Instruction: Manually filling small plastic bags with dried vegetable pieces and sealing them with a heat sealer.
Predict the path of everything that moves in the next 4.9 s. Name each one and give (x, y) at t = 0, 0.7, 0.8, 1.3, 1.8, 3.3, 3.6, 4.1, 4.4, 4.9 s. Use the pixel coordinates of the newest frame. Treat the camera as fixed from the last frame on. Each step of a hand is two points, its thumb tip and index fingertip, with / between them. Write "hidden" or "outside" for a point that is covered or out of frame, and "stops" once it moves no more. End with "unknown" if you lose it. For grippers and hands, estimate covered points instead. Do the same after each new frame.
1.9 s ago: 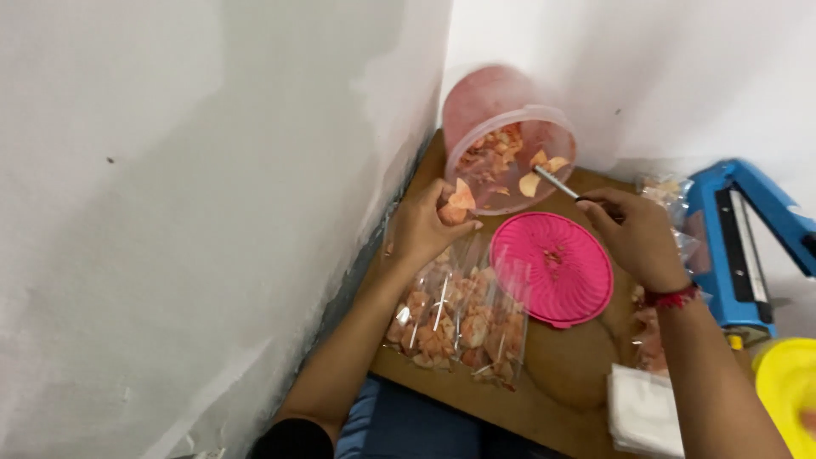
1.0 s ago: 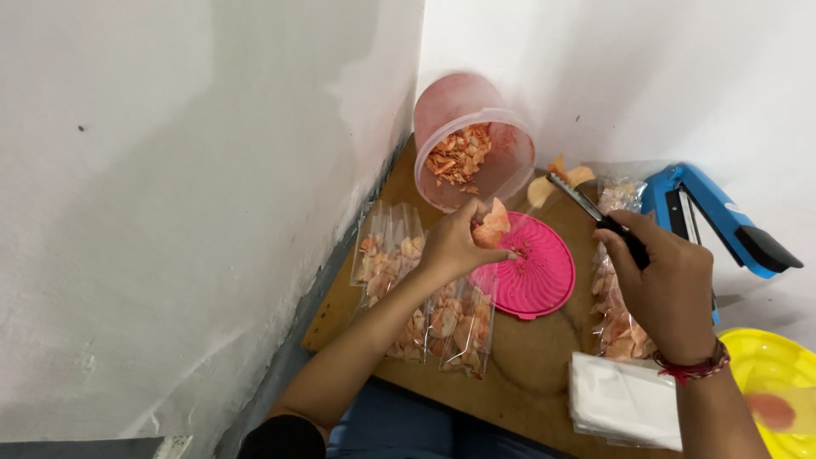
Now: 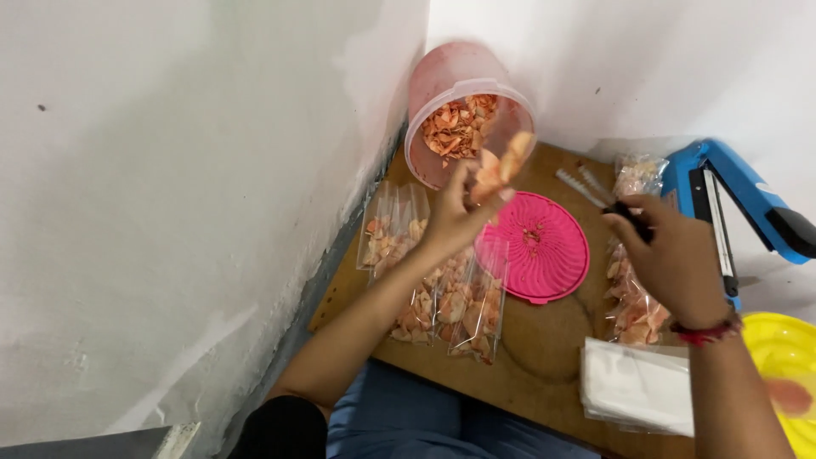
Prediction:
metal tongs with black handles: (607, 204) (487, 167) (486, 160) (480, 168) (481, 159) (482, 158) (490, 153) (561, 166) (610, 162) (597, 182)
small clear bag of dried pieces: (497, 172) (416, 157) (413, 157) (416, 149) (419, 151) (411, 167) (427, 172) (459, 177) (487, 181) (518, 194)
left hand: (507, 192)/(493, 181) (429, 166)/(415, 161) (430, 169)/(414, 160) (426, 163)/(416, 158) (430, 167)/(413, 168) (439, 176)/(417, 155) (442, 183)/(433, 155) (474, 192)/(470, 168) (496, 200)/(495, 173) (514, 213)/(523, 188)
right hand: (607, 220)/(618, 205) (490, 177)/(501, 177) (488, 168)/(499, 171) (483, 170)/(497, 175) (482, 167)/(495, 171) (482, 162)/(497, 171) (496, 160)/(509, 162) (570, 173)/(570, 170) (629, 171)/(627, 177) (615, 181)/(617, 197)

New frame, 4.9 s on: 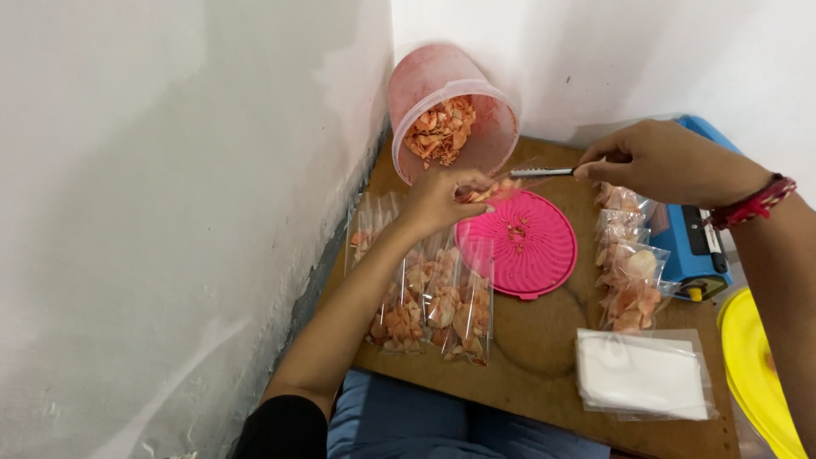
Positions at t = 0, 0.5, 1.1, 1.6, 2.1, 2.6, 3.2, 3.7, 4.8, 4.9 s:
metal tongs with black handles: (564, 172) (563, 141) (475, 169) (460, 161) (467, 154) (464, 158) (465, 159) (453, 165) (454, 157) (455, 156)
small clear bag of dried pieces: (491, 191) (467, 188) (410, 165) (407, 161) (408, 164) (406, 164) stops
left hand: (490, 211)/(496, 185) (471, 199)/(472, 185) (412, 169)/(405, 153) (409, 165)/(405, 156) (413, 166)/(409, 158) (413, 164)/(408, 154) (402, 162)/(397, 153) stops
right hand: (580, 170)/(587, 185) (580, 139)/(590, 149) (473, 178)/(487, 170) (463, 173)/(476, 175) (472, 164)/(481, 160) (469, 167)/(478, 165) (466, 170)/(482, 171) (456, 175)/(472, 176) (454, 165)/(471, 169) (455, 163)/(471, 168)

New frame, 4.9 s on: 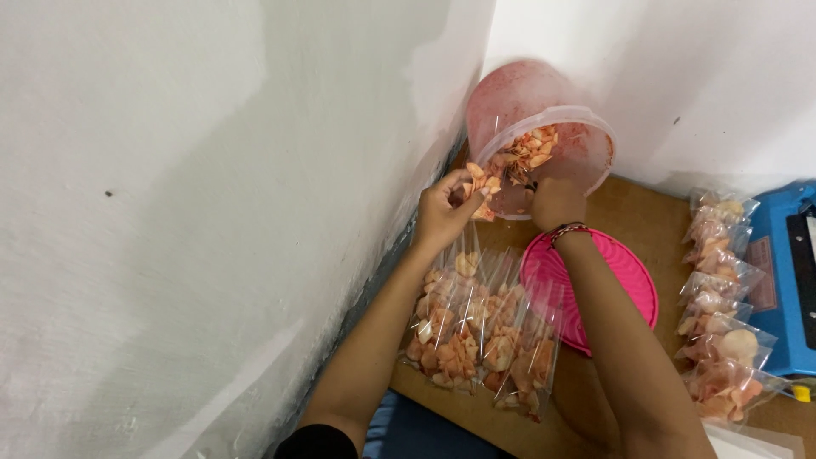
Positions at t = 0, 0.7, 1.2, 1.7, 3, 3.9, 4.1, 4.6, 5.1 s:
metal tongs with black handles: (528, 185) (539, 180) (647, 194) (647, 214) (652, 294) (603, 328) (633, 387) stops
small clear bag of dried pieces: (482, 189) (475, 188) (494, 220) (506, 236) (516, 231) (504, 369) (532, 384) (594, 410) (570, 420)
left hand: (483, 191)/(479, 181) (482, 190)/(477, 178) (521, 244)/(499, 227) (528, 265)/(516, 242) (519, 240)/(521, 222) (514, 379)/(508, 350) (542, 395)/(538, 361) (602, 395)/(610, 370) (584, 384)/(593, 372)
right hand: (527, 193)/(543, 200) (540, 183)/(545, 181) (657, 205)/(656, 202) (666, 217)/(666, 212) (651, 301)/(683, 300) (604, 347)/(613, 328) (601, 372)/(585, 347) (638, 386)/(627, 375) (630, 388)/(625, 373)

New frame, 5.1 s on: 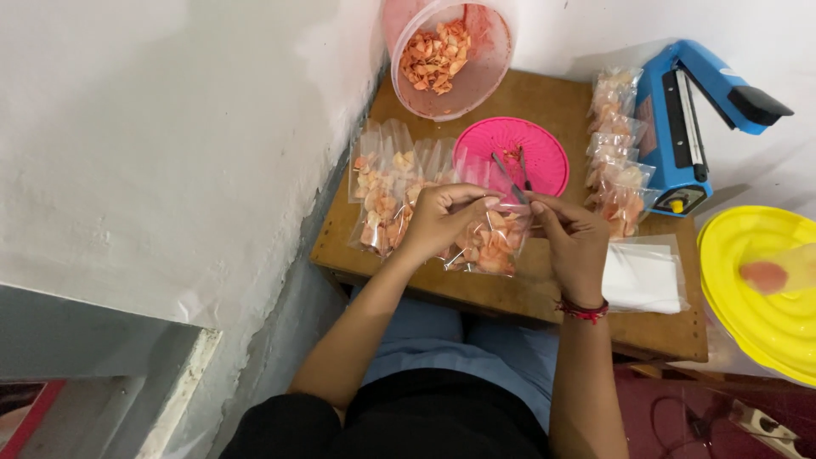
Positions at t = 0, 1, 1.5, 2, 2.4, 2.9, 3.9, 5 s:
small clear bag of dried pieces: (492, 238) (502, 238) (515, 222) (552, 171) (641, 125) stops
left hand: (495, 202)/(501, 193) (502, 224)/(501, 178) (507, 218)/(509, 215) (541, 164)/(531, 168) (658, 112)/(626, 114) (678, 101)/(656, 120) (674, 109)/(649, 117) (684, 105)/(657, 121)
right hand: (533, 203)/(529, 193) (531, 222)/(529, 212) (547, 214)/(553, 195) (635, 163)/(629, 152) (763, 62)/(754, 71) (715, 65)/(712, 65) (708, 78)/(708, 71) (674, 110)/(694, 82)

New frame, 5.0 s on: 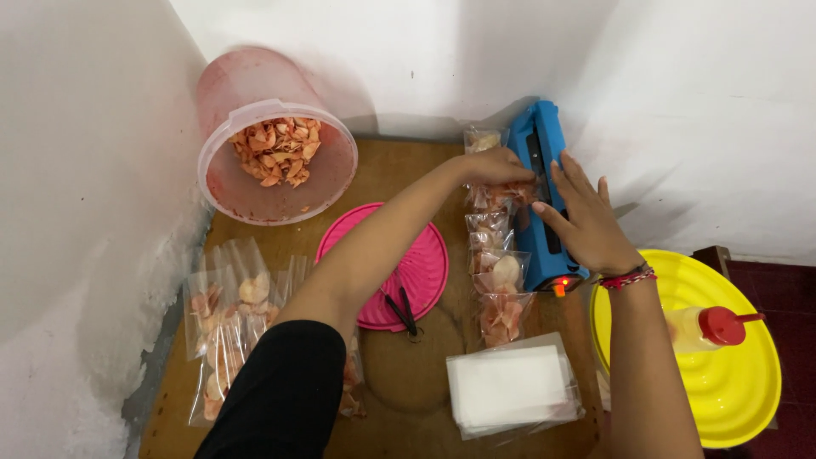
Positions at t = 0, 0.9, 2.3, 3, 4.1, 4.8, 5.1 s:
small clear bag of dried pieces: (516, 193) (517, 192) (491, 207) (461, 260) (462, 167) (441, 158) (441, 158)
left hand: (549, 180)/(532, 189) (551, 180)/(534, 189) (480, 206)/(474, 201) (435, 264)/(433, 251) (300, 301)/(294, 259) (255, 287)/(243, 260) (273, 324)/(256, 300)
right hand: (534, 203)/(551, 163) (535, 202)/(549, 165) (566, 225)/(566, 210) (485, 254)/(494, 250) (445, 134)/(453, 136) (390, 194)/(390, 199) (364, 330)/(355, 298)

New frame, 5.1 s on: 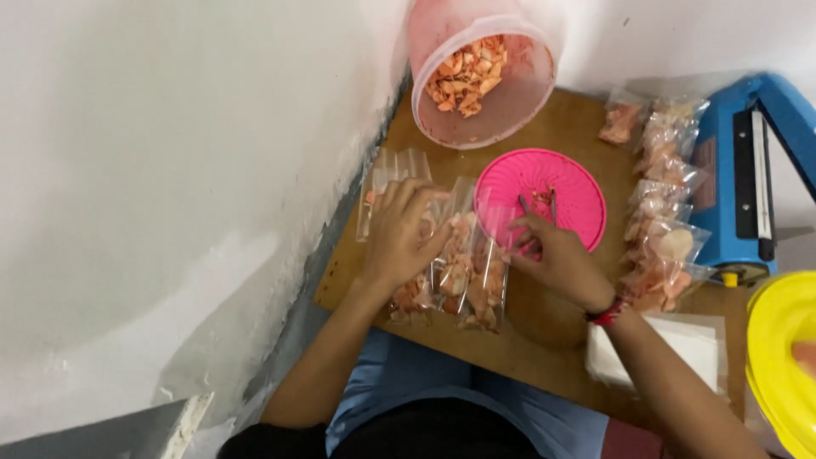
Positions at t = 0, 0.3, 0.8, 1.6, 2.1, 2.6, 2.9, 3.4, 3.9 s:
small clear bag of dried pieces: (488, 277) (487, 270) (524, 229) (538, 235) (550, 246) (561, 268) (559, 258) (564, 218) (599, 205)
left hand: (454, 223)/(448, 197) (481, 251)/(477, 203) (542, 252)/(530, 224) (553, 257)/(544, 231) (538, 218)/(554, 209) (541, 237)/(568, 227) (542, 236)/(567, 220) (573, 218)/(567, 202) (607, 197)/(582, 211)
right hand: (514, 259)/(511, 228) (511, 258)/(506, 244) (580, 223)/(620, 207) (567, 226)/(577, 189) (577, 215)/(574, 205) (616, 240)/(605, 228) (606, 244)/(594, 231) (605, 220)/(607, 204) (704, 186)/(698, 164)

